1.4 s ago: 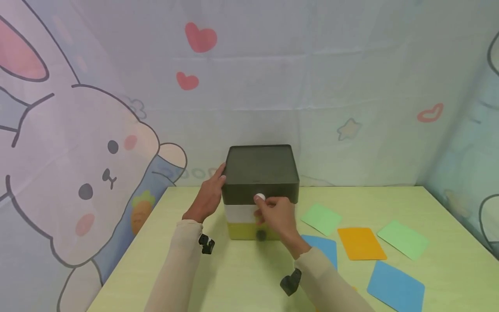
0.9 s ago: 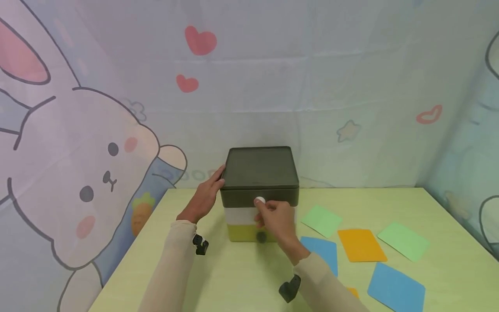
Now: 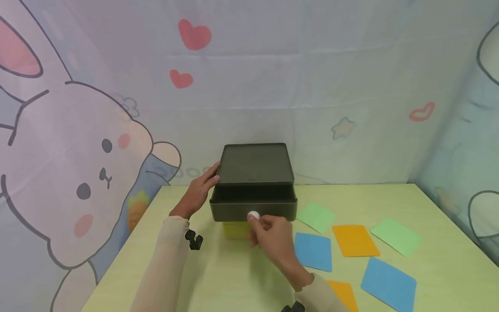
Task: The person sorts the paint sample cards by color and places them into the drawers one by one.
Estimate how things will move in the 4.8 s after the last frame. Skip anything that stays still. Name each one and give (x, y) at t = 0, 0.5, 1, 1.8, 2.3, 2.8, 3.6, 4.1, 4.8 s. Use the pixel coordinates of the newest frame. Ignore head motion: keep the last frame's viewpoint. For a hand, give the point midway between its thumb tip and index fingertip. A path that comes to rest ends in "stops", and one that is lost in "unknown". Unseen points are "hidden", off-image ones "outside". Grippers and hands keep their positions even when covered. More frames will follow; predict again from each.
blue paint sample card: (313, 251) (313, 251) (313, 251) (311, 252) (311, 256) (310, 253) (316, 244) (325, 226) (323, 205)
right hand: (246, 219) (245, 227) (245, 239) (299, 247) (300, 250) (300, 250) (305, 243) (314, 228) (312, 209)

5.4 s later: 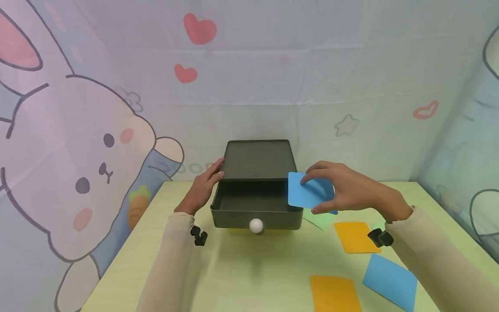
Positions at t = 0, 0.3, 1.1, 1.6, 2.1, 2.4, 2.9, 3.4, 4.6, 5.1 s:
blue paint sample card: (311, 192) (291, 197) (272, 198) (271, 202) stops
blue paint sample card: (391, 283) (391, 283) (391, 283) (391, 283) (391, 283) (391, 283) (389, 281) (388, 283) (383, 265) (352, 232)
right hand: (301, 198) (283, 200) (267, 201) (271, 197) (310, 198) (343, 220) (367, 263) (370, 273) (367, 255) (343, 222)

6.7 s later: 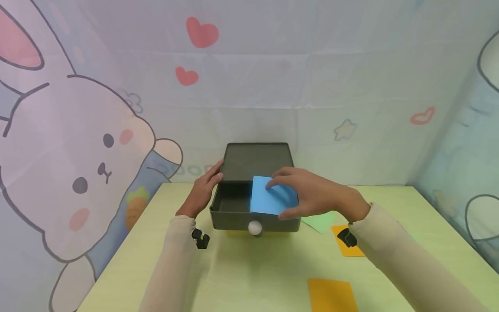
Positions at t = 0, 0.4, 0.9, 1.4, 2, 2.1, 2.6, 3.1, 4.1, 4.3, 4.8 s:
dark green drawer with white knob: (255, 211) (255, 211) (255, 211) (255, 211) (255, 211) (255, 211) (256, 212) (257, 210) (258, 194) stops

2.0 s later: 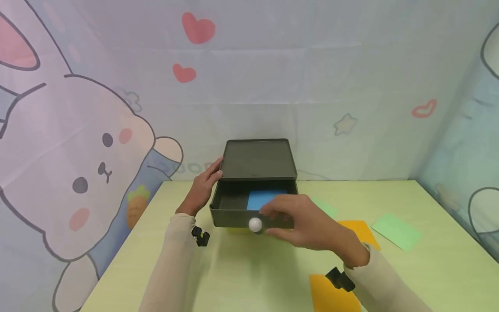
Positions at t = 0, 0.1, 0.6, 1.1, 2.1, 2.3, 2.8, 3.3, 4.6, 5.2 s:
dark green drawer with white knob: (256, 208) (256, 208) (256, 208) (256, 206) (258, 191) stops
white drawer with yellow knob: hidden hidden hidden hidden (258, 208) (258, 208) (258, 208) (259, 208) (260, 227) (260, 227)
right hand: (261, 221) (259, 228) (249, 235) (247, 224) (253, 201) (253, 200) (255, 209) (254, 215) (254, 244) (277, 288)

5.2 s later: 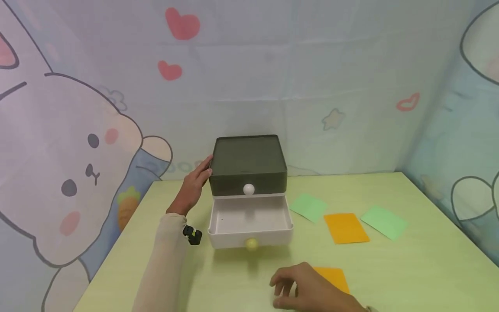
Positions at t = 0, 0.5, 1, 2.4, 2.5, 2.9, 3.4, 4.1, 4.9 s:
orange paint sample card: (331, 283) (327, 289) (325, 291) (272, 218) (270, 217) (265, 217) stops
right hand: (268, 285) (310, 284) (311, 290) (269, 218) (267, 218) (263, 214) (270, 209) (317, 216) (327, 226)

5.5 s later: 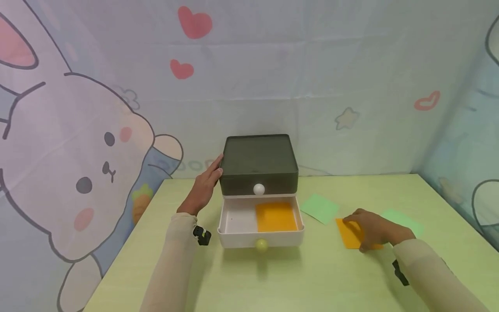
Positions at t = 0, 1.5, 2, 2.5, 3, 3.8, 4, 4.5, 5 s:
orange paint sample card: (359, 233) (321, 217) (286, 218) (279, 217) (273, 214) stops
right hand: (343, 233) (310, 219) (279, 221) (270, 216) (270, 212) (269, 221) (267, 246) (259, 240) (255, 234)

